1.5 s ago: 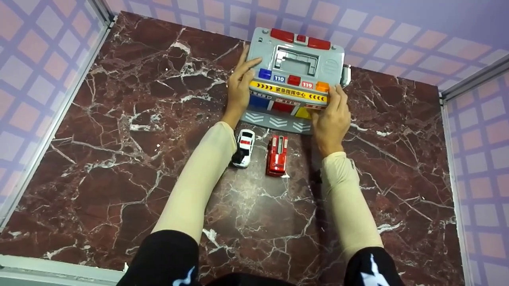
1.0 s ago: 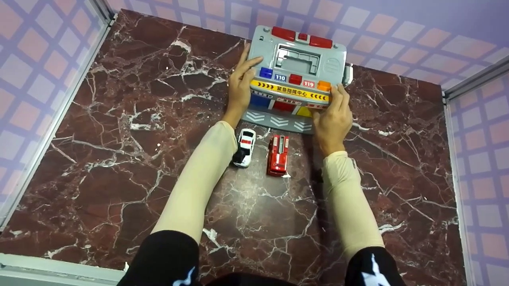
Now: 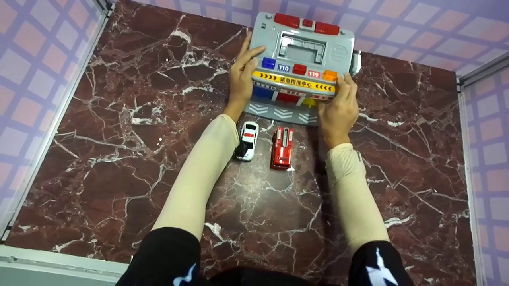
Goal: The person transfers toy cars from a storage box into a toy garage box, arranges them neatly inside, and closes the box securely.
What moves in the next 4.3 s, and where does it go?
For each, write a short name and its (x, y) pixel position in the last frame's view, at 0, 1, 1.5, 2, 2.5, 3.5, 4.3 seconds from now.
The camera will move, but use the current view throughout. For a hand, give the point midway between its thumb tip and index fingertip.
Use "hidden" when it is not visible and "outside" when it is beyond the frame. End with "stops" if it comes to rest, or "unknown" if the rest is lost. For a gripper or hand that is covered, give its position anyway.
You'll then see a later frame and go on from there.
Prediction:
right hand: (324, 82) (296, 76) stops

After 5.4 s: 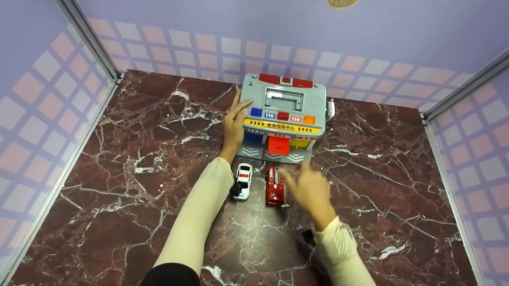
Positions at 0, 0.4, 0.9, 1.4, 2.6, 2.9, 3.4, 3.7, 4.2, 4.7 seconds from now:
red toy fire truck: (274, 186) (274, 186) (275, 183) (276, 179) (278, 168) (278, 167) (277, 165) stops
right hand: (286, 163) (271, 198) (272, 199) (275, 193) (276, 183) (276, 179) (275, 178) (275, 177) stops

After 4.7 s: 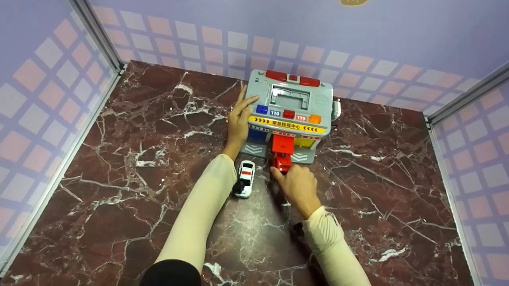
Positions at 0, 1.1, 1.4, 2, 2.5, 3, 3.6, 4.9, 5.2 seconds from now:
right hand: (278, 172) (278, 171) (277, 171) (275, 170) (275, 169) (274, 167) (273, 166) (275, 162) (275, 161)

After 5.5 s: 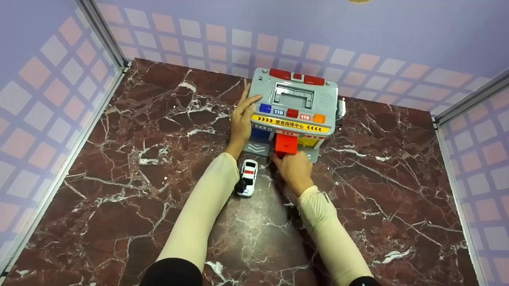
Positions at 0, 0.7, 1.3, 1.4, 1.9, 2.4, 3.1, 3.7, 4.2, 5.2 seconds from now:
right hand: (277, 156) (276, 151) (276, 148) (276, 147) (278, 146) (278, 145) (277, 143) (286, 144) (288, 144) (291, 145)

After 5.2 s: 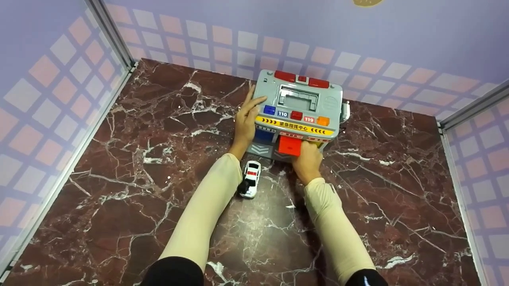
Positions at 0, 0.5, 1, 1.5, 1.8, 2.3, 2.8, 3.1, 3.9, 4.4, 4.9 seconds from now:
right hand: (294, 147) (307, 143) (292, 126) (294, 125) (295, 124) (297, 122) (297, 119) (299, 120) (266, 119) stops

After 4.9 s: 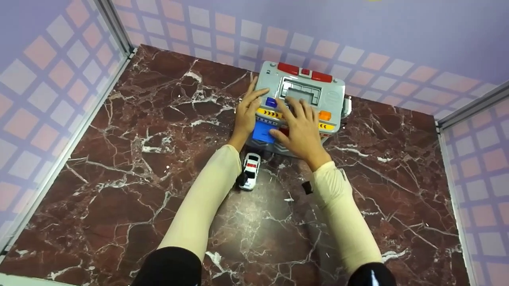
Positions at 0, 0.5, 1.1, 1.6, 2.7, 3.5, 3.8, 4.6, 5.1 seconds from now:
white toy police car: (250, 172) (250, 172) (250, 170) (249, 171) (259, 163) (260, 157) (260, 155) (261, 151) (261, 150)
right hand: (270, 112) (260, 174) (249, 180) (244, 188) (252, 183) (254, 174) (254, 172) (256, 166) (257, 162)

